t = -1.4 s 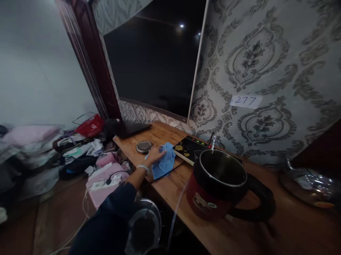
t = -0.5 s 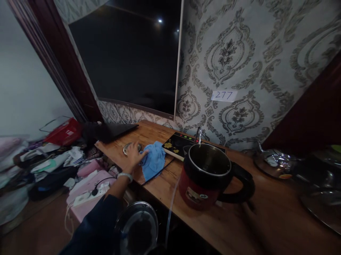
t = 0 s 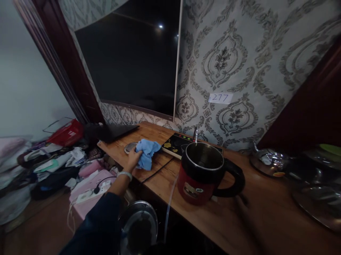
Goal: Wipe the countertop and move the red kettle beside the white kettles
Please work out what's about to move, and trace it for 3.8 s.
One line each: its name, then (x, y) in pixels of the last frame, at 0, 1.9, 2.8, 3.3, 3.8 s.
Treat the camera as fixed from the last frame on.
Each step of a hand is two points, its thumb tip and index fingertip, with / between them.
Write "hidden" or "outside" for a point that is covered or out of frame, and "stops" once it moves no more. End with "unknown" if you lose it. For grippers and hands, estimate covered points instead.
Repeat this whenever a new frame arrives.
blue cloth: (147, 152) (217, 233) (158, 161) (156, 166) (156, 166)
round black kettle lid: (131, 148) (131, 148) (133, 149) (130, 153) (127, 158)
left hand: (143, 151)/(143, 146) outside/(214, 217) (135, 153)/(130, 146) unknown
right hand: (236, 193)/(232, 194) (214, 240)/(215, 211) (157, 169)/(160, 152) (160, 212)/(152, 193) (160, 214)/(157, 197)

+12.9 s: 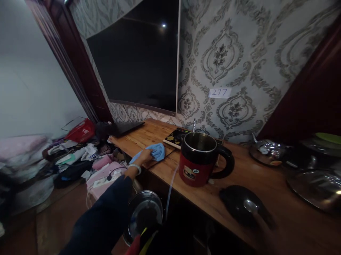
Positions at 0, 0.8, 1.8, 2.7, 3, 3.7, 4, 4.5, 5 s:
blue cloth: (153, 152) hidden (192, 179) stops
round black kettle lid: (244, 205) (243, 203) (246, 199) (226, 221) (197, 165) (197, 140) (198, 140) (199, 139) (202, 142)
right hand: (249, 215)/(253, 206) (253, 207)/(256, 201) (257, 205)/(261, 197) (247, 227)/(238, 204) (253, 220)/(241, 202) (272, 219)/(265, 209) (267, 217)/(262, 209) (258, 201)/(253, 191) (227, 161)/(226, 153)

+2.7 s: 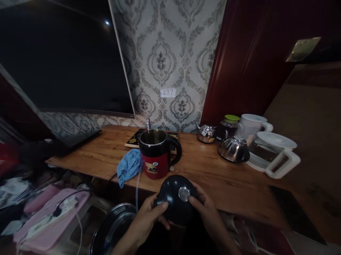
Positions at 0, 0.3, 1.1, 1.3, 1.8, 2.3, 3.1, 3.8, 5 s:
red kettle with black handle: (155, 154) (155, 154) (155, 154) (155, 154) (155, 154) (154, 159) (160, 167) (165, 170) (168, 168)
round black kettle lid: (178, 199) (148, 161) (150, 139) (151, 139) (153, 138) (155, 140) (158, 145) (164, 148) (166, 146)
left hand: (170, 202)/(172, 201) (139, 169)/(141, 170) (141, 142)/(138, 135) (143, 141)/(139, 135) (143, 138)/(140, 135) unknown
right hand: (190, 196)/(186, 181) (195, 188)/(190, 179) (209, 182)/(208, 177) (207, 183)/(206, 178) (199, 173)/(197, 168) (176, 151)/(176, 145) (184, 157)/(182, 159) (190, 159)/(189, 164) (190, 159)/(188, 163)

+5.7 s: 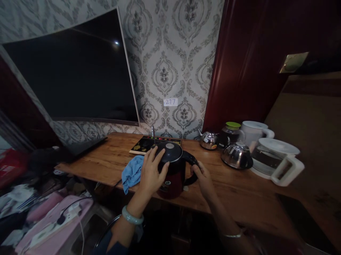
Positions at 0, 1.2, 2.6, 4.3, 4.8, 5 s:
blue cloth: (132, 173) (132, 173) (132, 173) (132, 173) (132, 173) (138, 167)
red kettle with black handle: (172, 173) (168, 170) (210, 150) (210, 144) stops
round black kettle lid: (169, 152) (166, 150) (212, 132) (212, 128) (213, 131) (213, 131)
left hand: (165, 163)/(165, 150) (167, 169)/(150, 151) (209, 147)/(199, 132) (212, 141)/(201, 129) (164, 170)/(159, 157) (146, 172)/(139, 163)
right hand: (192, 164)/(191, 168) (188, 163)/(188, 164) (228, 143)/(228, 146) (231, 137)/(230, 140) (230, 148)/(239, 141) (224, 165)/(232, 155)

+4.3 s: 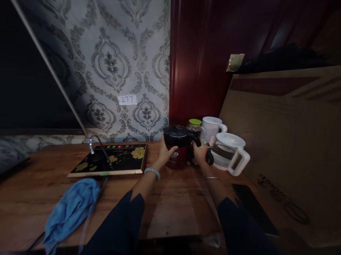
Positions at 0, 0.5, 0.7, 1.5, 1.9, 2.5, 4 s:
blue cloth: (72, 209) (72, 209) (82, 201) (138, 213) (134, 208) (178, 193) (157, 153)
left hand: (178, 146)/(166, 133) (118, 200)/(111, 181) (94, 207)/(82, 195) (126, 218)/(117, 190) (90, 209)/(85, 196) (91, 206)/(90, 195) (90, 211)/(90, 203)
right hand: (195, 139)/(194, 141) (195, 151)/(203, 142) (189, 173)/(197, 160) (160, 220)/(158, 204) (127, 217)/(134, 193) (177, 199)/(175, 187) (153, 158)/(150, 153)

